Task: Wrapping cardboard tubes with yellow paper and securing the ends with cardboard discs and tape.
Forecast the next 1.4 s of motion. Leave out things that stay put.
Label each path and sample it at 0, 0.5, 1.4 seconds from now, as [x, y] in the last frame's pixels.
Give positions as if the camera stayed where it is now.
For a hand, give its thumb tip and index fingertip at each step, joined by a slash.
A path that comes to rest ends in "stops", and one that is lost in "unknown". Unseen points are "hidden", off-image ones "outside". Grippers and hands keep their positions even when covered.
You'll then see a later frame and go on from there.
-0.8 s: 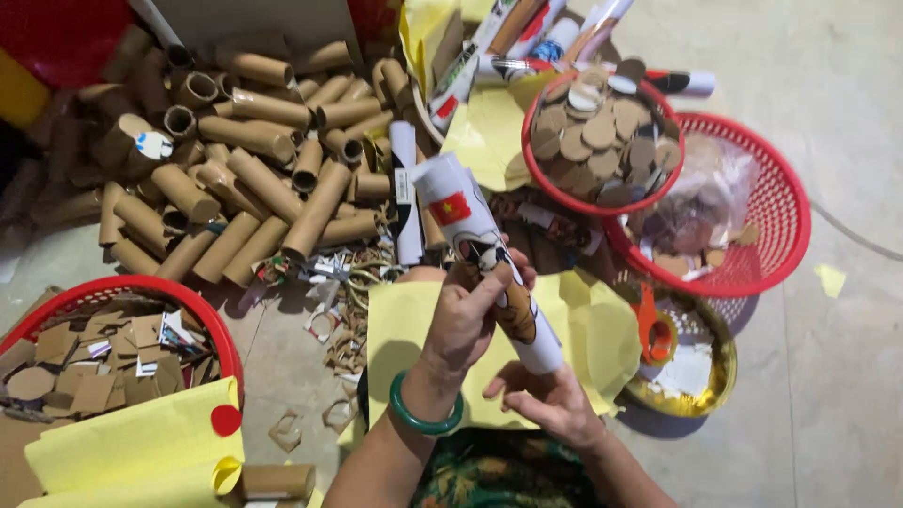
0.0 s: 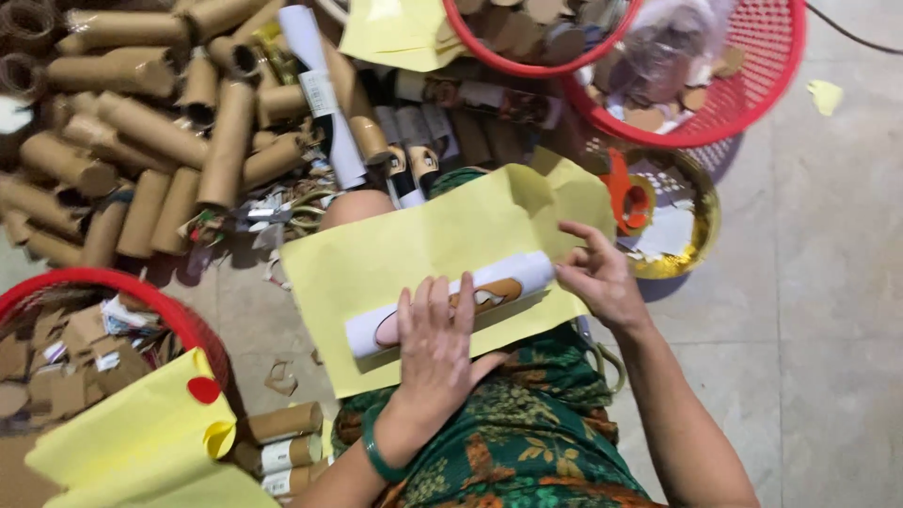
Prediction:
white cartoon-printed paper tube: [450, 303] [460, 292] [470, 297]
left hand: [486, 344]/[465, 273] [461, 305]/[486, 263] [476, 311]/[492, 268]
right hand: [558, 270]/[565, 225] [648, 234]/[651, 223] [662, 244]/[668, 242]

